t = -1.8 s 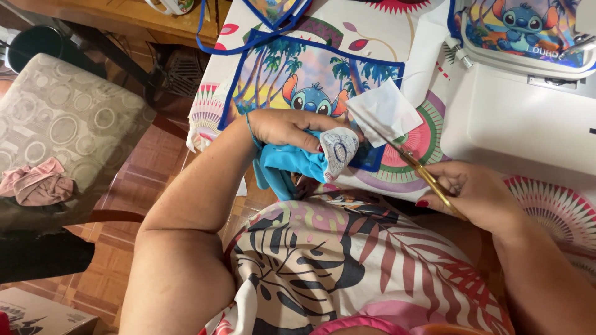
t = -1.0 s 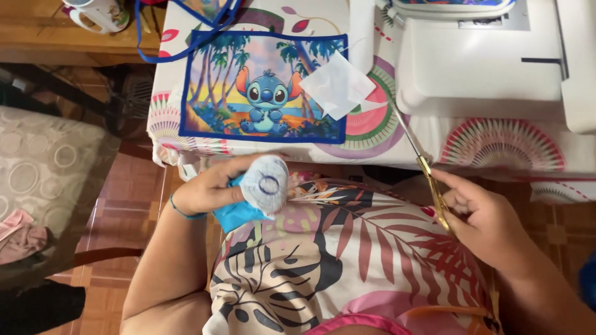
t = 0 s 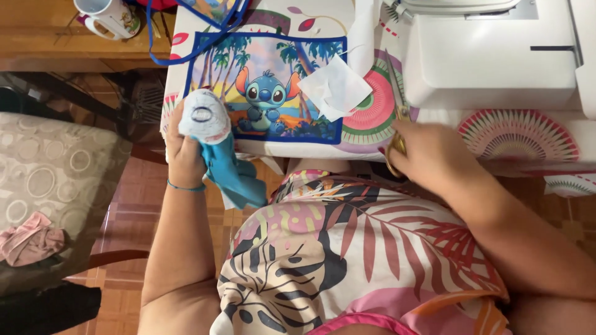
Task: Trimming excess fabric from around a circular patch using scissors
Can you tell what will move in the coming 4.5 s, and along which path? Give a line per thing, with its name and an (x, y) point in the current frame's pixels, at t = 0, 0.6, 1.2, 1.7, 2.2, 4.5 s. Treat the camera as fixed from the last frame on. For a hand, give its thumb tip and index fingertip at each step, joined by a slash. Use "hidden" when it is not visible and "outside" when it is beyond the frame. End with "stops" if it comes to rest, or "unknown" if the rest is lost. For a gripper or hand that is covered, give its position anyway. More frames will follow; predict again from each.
turquoise cloth with round embroidered patch: (221, 152) (268, 182) (264, 173) (263, 173) (264, 172) (212, 152)
gold-handled scissors: (401, 112) (373, 114) stops
white square of backing fabric: (334, 88) (334, 88) (334, 88) (311, 82) (316, 89) (282, 78)
left hand: (195, 121)/(195, 96) (270, 167)/(282, 141) (267, 157)/(277, 132) (265, 153)/(275, 130) (264, 158)/(276, 131) (219, 130)/(221, 104)
right hand: (391, 151)/(396, 128) (340, 116)/(324, 82) (335, 111)/(334, 101) (332, 106)/(327, 92) (327, 92)/(329, 86) unknown

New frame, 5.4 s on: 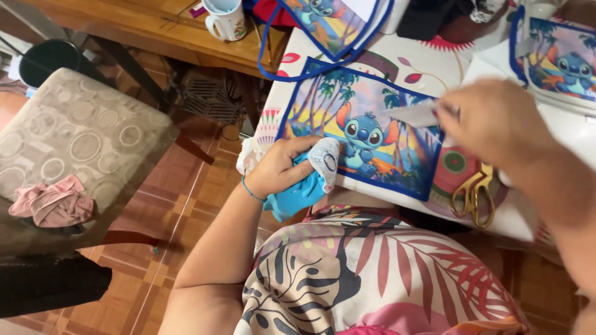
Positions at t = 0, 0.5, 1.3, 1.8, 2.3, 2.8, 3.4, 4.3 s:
turquoise cloth with round embroidered patch: (305, 181) (305, 175) (324, 206) (361, 244) (366, 230) (366, 227) (378, 238) (371, 261)
left hand: (318, 161)/(331, 142) (305, 153)/(320, 138) (315, 183)/(301, 188) (372, 260)/(353, 231) (288, 219)/(297, 202) (307, 260)/(319, 227) (338, 272)/(343, 239) (369, 271)/(370, 250)
right hand: (438, 106)/(441, 115) (360, 24)/(371, 14) (336, 223)/(347, 207) (389, 232)/(389, 234) (450, 179)/(437, 149) (431, 164)/(426, 151) (453, 183)/(436, 174) (383, 239)/(387, 244)

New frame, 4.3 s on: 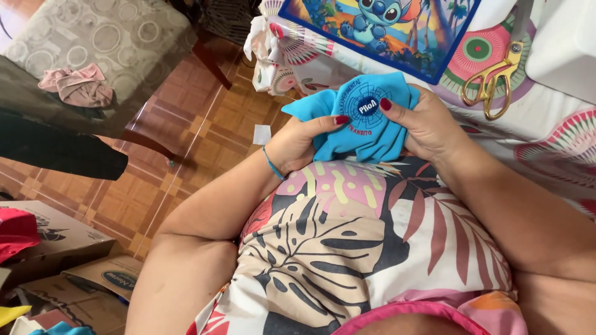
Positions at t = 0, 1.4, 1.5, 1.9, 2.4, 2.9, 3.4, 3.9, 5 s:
turquoise cloth with round embroidered patch: (359, 116) (343, 122) (346, 121) (358, 119) (356, 119) (358, 125) (359, 125) (359, 125) (356, 117)
gold-handled scissors: (512, 54) (524, 113) (530, 132) (465, 180) (447, 168) (439, 166) (438, 163) (434, 160) (452, 136)
left hand: (353, 119)/(359, 101) (339, 108)/(345, 117) (336, 107)/(343, 110) (345, 104)/(358, 96) (344, 103)/(358, 94) (351, 108)/(364, 101) (354, 106)/(368, 104) (356, 104)/(371, 104) (352, 81)/(365, 87)
right hand: (376, 97)/(379, 104) (515, 155)/(523, 127) (531, 176)/(536, 142) (531, 217)/(466, 184) (507, 193)/(443, 181) (494, 186)/(434, 173) (485, 192)/(433, 172) (481, 189)/(431, 167) (474, 183)/(475, 147)

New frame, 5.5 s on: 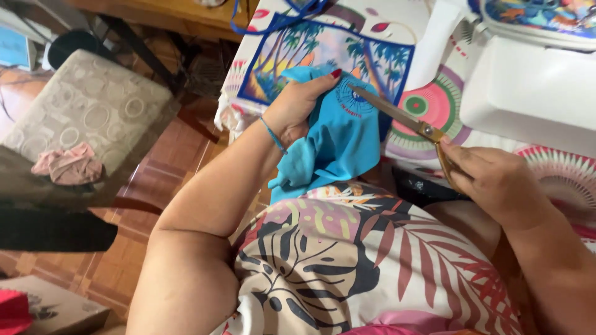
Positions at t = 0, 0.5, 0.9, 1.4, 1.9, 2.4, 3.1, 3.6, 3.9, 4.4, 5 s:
turquoise cloth with round embroidered patch: (335, 130) (337, 110) (348, 121) (317, 101) stops
gold-handled scissors: (426, 131) (445, 121) (412, 100) (375, 68) (381, 79) (377, 76) (376, 77) (377, 75) (376, 70) (367, 51) (362, 86)
left hand: (334, 75)/(342, 85) (345, 52)/(339, 60) (373, 51)/(363, 38) (375, 84)/(379, 88) (379, 93)/(382, 87) (377, 91)/(379, 84) (378, 88)/(380, 73) (376, 92)/(381, 67) (372, 84)/(377, 56) (359, 50)/(379, 43) (362, 52)/(384, 47)
right hand: (449, 166)/(444, 141) (472, 152)/(446, 132) (422, 150)/(421, 108) (383, 124)/(385, 92) (398, 73)/(398, 75) (386, 73)/(394, 81) (407, 72)/(396, 75) (392, 74)/(399, 80) (392, 75)/(399, 77) (360, 88)/(366, 61) (366, 115)/(372, 104)

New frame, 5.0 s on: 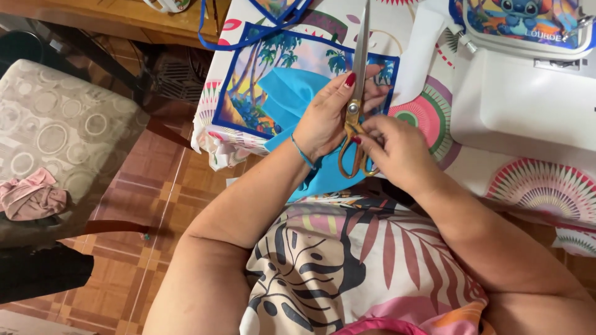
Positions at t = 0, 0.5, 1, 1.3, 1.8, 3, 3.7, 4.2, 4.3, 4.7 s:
gold-handled scissors: (354, 110) (382, 95) (361, 90) (366, 90) (370, 98) (368, 98) (369, 94) (368, 89) (369, 82) (368, 80)
left hand: (354, 77)/(376, 69) (379, 112)/(390, 70) (370, 102)/(374, 90) (369, 102)/(369, 97) (379, 109)/(384, 86) (375, 110)/(375, 86) (373, 114)/(370, 93) (373, 114)/(369, 89) (367, 106)/(362, 74) (375, 99)/(364, 53)
right hand: (359, 138)/(364, 126) (391, 120)/(384, 120) (389, 116)/(383, 121) (445, 99)/(431, 90) (382, 100)/(378, 95) (389, 95)/(395, 97) (374, 97)/(381, 97) (378, 86)/(386, 95) (384, 91)/(389, 95) (376, 134)/(388, 100)

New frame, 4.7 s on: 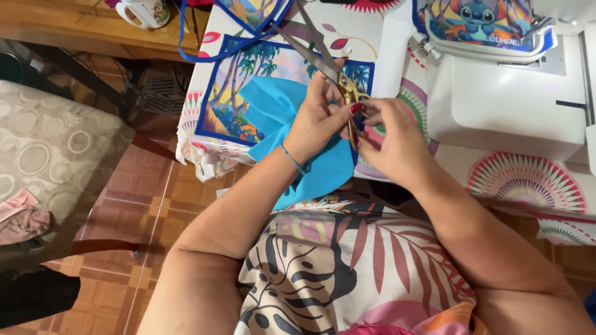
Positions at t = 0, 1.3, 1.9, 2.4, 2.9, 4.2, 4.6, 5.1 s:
gold-handled scissors: (346, 87) (353, 93) (348, 92) (350, 93) (347, 94) (339, 92) (338, 90) (369, 71)
left hand: (354, 104)/(340, 60) (349, 97)/(355, 71) (355, 111)/(355, 108) (337, 91)/(351, 99) (339, 88)/(358, 122) (332, 88)/(343, 123) (327, 82)/(338, 116) (356, 69)/(366, 64)
right hand: (357, 137)/(367, 105) (350, 146)/(366, 95) (355, 105)/(358, 90) (362, 100)/(362, 91) (372, 86)/(367, 90) (354, 92)/(361, 98) (354, 104)/(366, 104) (352, 132)/(377, 75)

